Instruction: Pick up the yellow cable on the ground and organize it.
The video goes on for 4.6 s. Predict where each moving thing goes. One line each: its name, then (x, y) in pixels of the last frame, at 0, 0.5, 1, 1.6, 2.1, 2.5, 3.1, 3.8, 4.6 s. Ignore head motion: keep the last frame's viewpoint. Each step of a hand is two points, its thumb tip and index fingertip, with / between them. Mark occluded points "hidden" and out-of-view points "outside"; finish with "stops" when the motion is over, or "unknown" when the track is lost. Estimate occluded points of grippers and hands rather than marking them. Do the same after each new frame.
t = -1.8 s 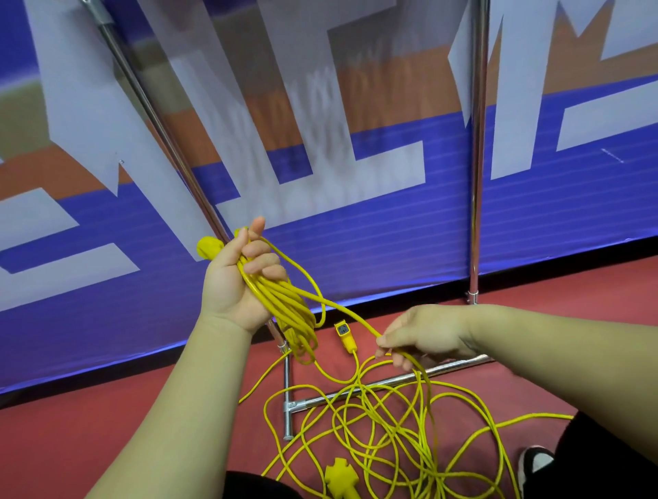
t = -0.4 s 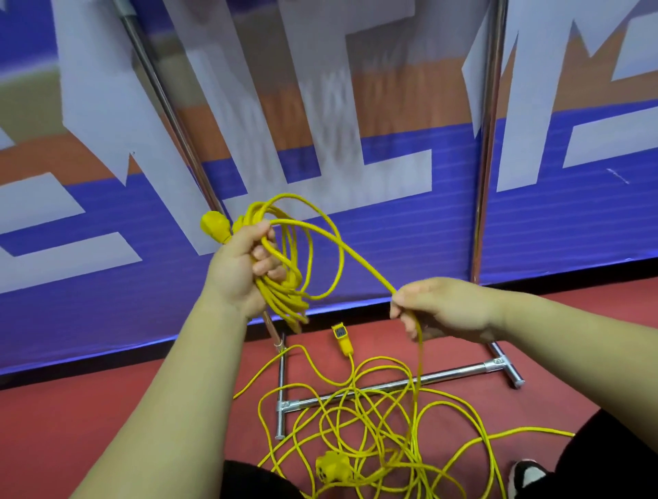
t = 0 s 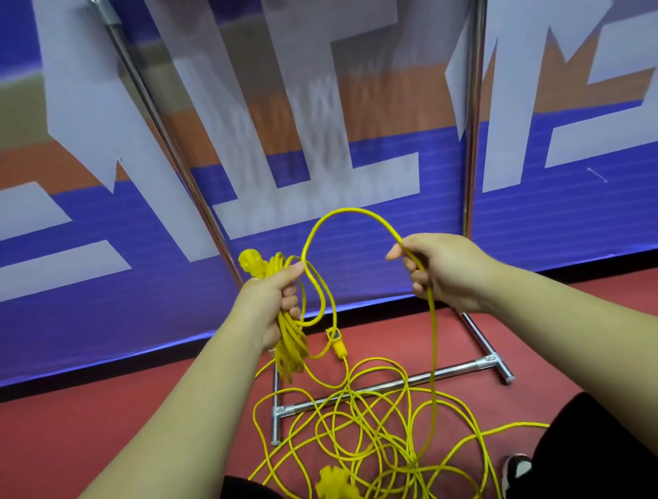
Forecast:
long yellow extension cable: (292, 331) (315, 339) (341, 322) (290, 326) (316, 336) (349, 342) (367, 344) (327, 304) (287, 304)
left hand: (304, 266)/(298, 272) (330, 265)/(318, 274) (337, 252)/(336, 258) (289, 251)/(298, 262) (333, 276)/(335, 285) (380, 298)/(384, 306) (388, 297)/(399, 303) (311, 239)/(312, 236) (242, 230)/(246, 243)
right hand: (401, 244)/(388, 258) (381, 268)/(380, 289) (367, 283)/(363, 305) (412, 265)/(400, 278) (401, 283)/(400, 290) (397, 273)/(398, 280) (400, 253)/(397, 268) (350, 347)/(351, 347) (365, 309)/(368, 332)

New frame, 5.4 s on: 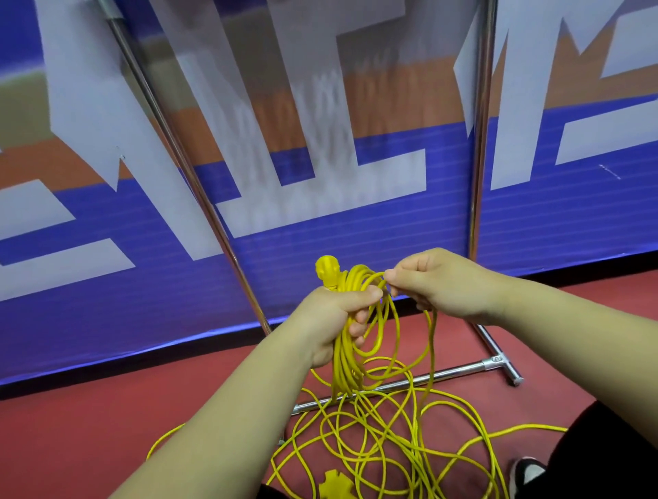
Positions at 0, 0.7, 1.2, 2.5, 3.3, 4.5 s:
long yellow extension cable: (347, 342) (270, 304) (282, 316) (274, 332) (357, 345) (348, 309)
left hand: (383, 293)/(381, 299) (256, 232)/(264, 235) (287, 252)/(292, 256) (278, 267)/(279, 275) (381, 299)/(389, 304) (342, 242)/(346, 244)
right hand: (382, 272)/(393, 297) (413, 285)/(418, 309) (413, 271)/(398, 281) (424, 282)/(415, 290) (402, 271)/(410, 277) (380, 327)/(370, 317)

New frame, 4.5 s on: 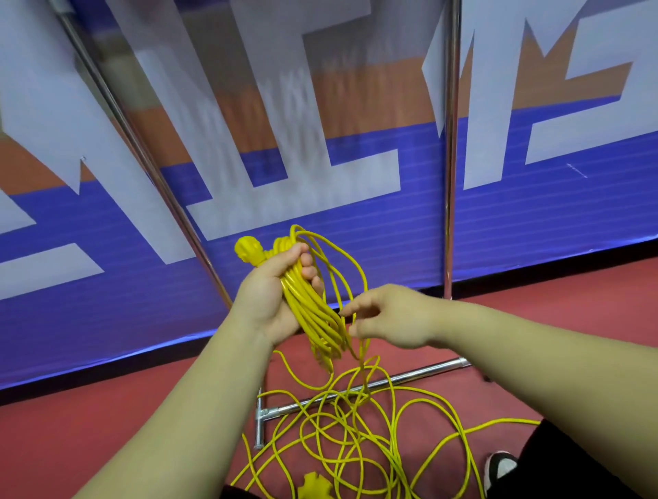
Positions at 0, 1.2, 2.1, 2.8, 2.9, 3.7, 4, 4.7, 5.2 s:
long yellow extension cable: (314, 314) (296, 351) (245, 322) (231, 325) (230, 326) (292, 345) (309, 336) (249, 319) (258, 323)
left hand: (306, 246)/(310, 248) (327, 287)/(333, 296) (237, 264)/(231, 268) (209, 257)/(214, 263) (210, 255)/(213, 263) (310, 277)/(308, 282) (332, 282)/(338, 285) (235, 249)/(233, 260) (259, 259)/(261, 267)
right hand: (347, 331)/(339, 320) (344, 272)/(340, 278) (385, 266)/(381, 264) (410, 310)/(407, 325) (415, 310)/(411, 323) (353, 279)/(354, 301) (346, 281)/(351, 305) (375, 292)/(374, 314) (390, 287)/(388, 299)

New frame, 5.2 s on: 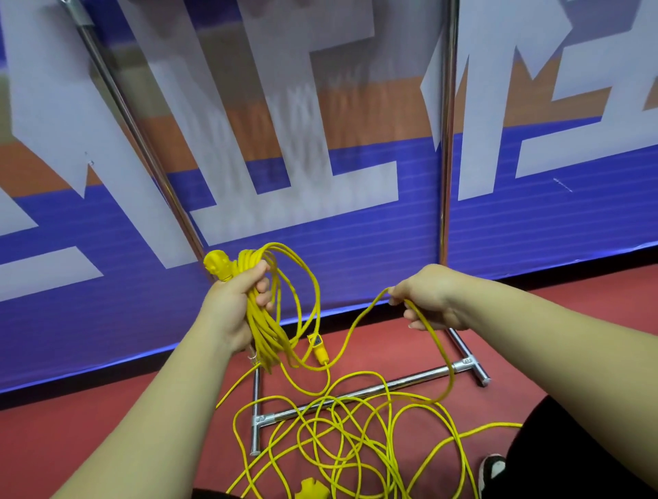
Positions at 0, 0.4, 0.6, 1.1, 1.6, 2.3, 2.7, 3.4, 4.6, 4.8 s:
long yellow extension cable: (265, 325) (321, 340) (344, 346) (358, 342) (307, 308) (250, 319) (279, 346) (273, 312) (304, 339) (310, 338)
left hand: (267, 263)/(269, 270) (341, 294)/(343, 303) (360, 301)/(369, 303) (367, 298)/(377, 302) (291, 248)/(295, 253) (229, 253)/(224, 258) (314, 291)/(299, 300) (273, 250)/(268, 259) (327, 289)/(332, 287) (339, 288)/(324, 307)
right hand: (391, 291)/(389, 303) (386, 271)/(385, 283) (381, 271)/(382, 282) (379, 264)/(383, 283) (334, 339)/(337, 330) (331, 331)/(334, 343) (340, 276)/(343, 293) (362, 272)/(357, 292) (347, 290)/(356, 313) (348, 287)/(358, 310)

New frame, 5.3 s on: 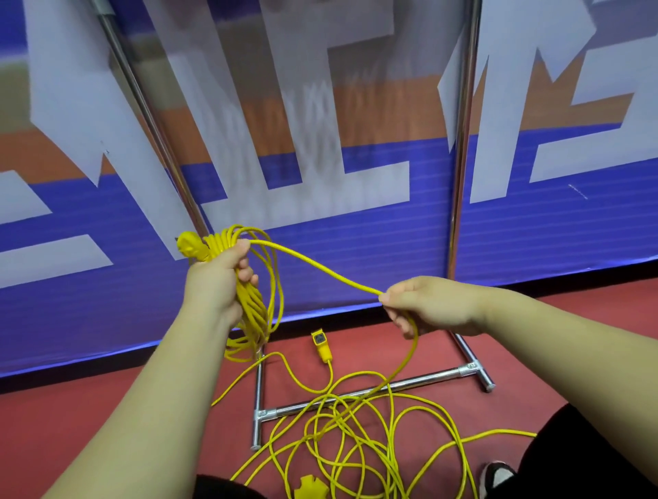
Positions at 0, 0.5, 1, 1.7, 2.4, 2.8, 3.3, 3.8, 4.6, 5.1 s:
long yellow extension cable: (253, 302) (261, 314) (311, 332) (345, 334) (322, 319) (334, 331) (352, 342) (356, 352) (361, 339) (362, 344)
left hand: (247, 241)/(246, 246) (260, 249)/(264, 253) (330, 280)/(327, 293) (346, 283)/(362, 281) (321, 259)/(324, 270) (351, 286)/(352, 290) (367, 290)/(377, 302) (342, 286)/(341, 284) (312, 289)/(305, 275) (334, 282)/(316, 280)
right hand: (379, 297)/(393, 318) (410, 284)/(405, 289) (386, 278)/(386, 284) (363, 274)/(355, 280) (342, 306)/(345, 308) (361, 259)/(367, 267) (380, 253)/(384, 255) (370, 312)/(352, 275) (365, 257)/(393, 261) (363, 254)/(392, 270)

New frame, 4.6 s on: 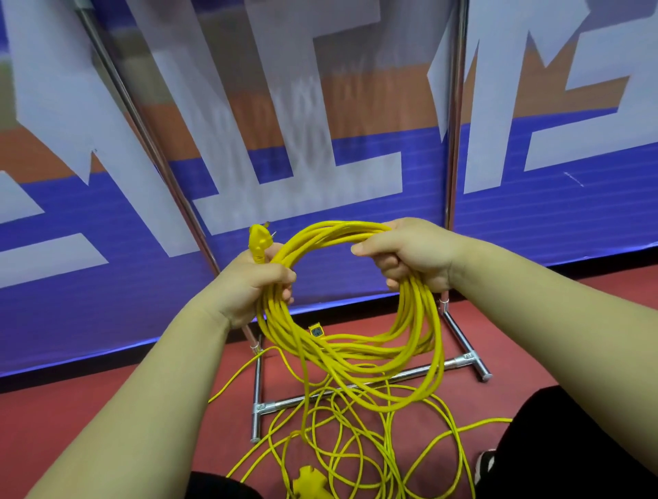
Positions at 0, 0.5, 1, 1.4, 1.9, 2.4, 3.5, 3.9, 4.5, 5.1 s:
long yellow extension cable: (347, 331) (349, 336) (293, 292) (282, 293) (295, 284) (310, 272) (301, 268) (305, 278) (289, 299) (282, 297)
left hand: (298, 283)/(293, 269) (320, 276)/(302, 274) (255, 228)/(247, 241) (241, 235)/(236, 250) (232, 220)/(234, 240) (239, 238)/(245, 245) (233, 230)/(224, 196) (238, 232)/(227, 200) (261, 242)/(264, 226) (234, 236)/(231, 222)
right hand: (351, 250)/(378, 254) (349, 247)/(380, 263) (336, 281)/(352, 239) (322, 284)/(331, 271) (324, 276)/(341, 280) (362, 227)/(383, 192) (363, 222)/(357, 183) (362, 252)/(342, 221) (288, 370)/(292, 360) (293, 338)/(302, 336)

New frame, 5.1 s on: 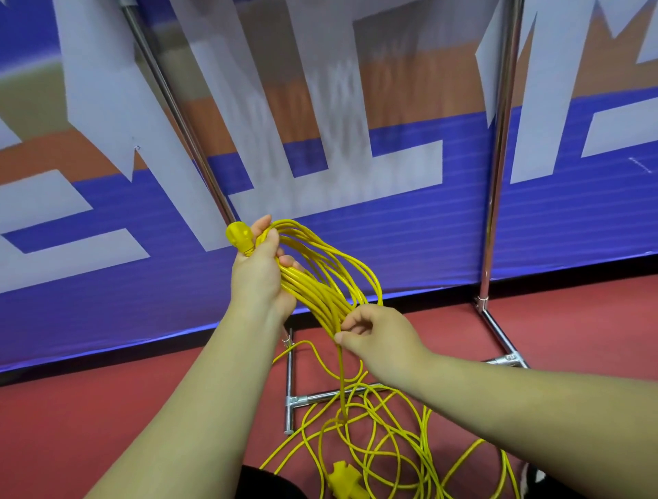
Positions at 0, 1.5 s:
long yellow extension cable: (323, 293) (346, 306)
left hand: (275, 231)/(271, 216) (296, 230)/(290, 232)
right hand: (334, 336)/(344, 334) (403, 257)/(394, 258)

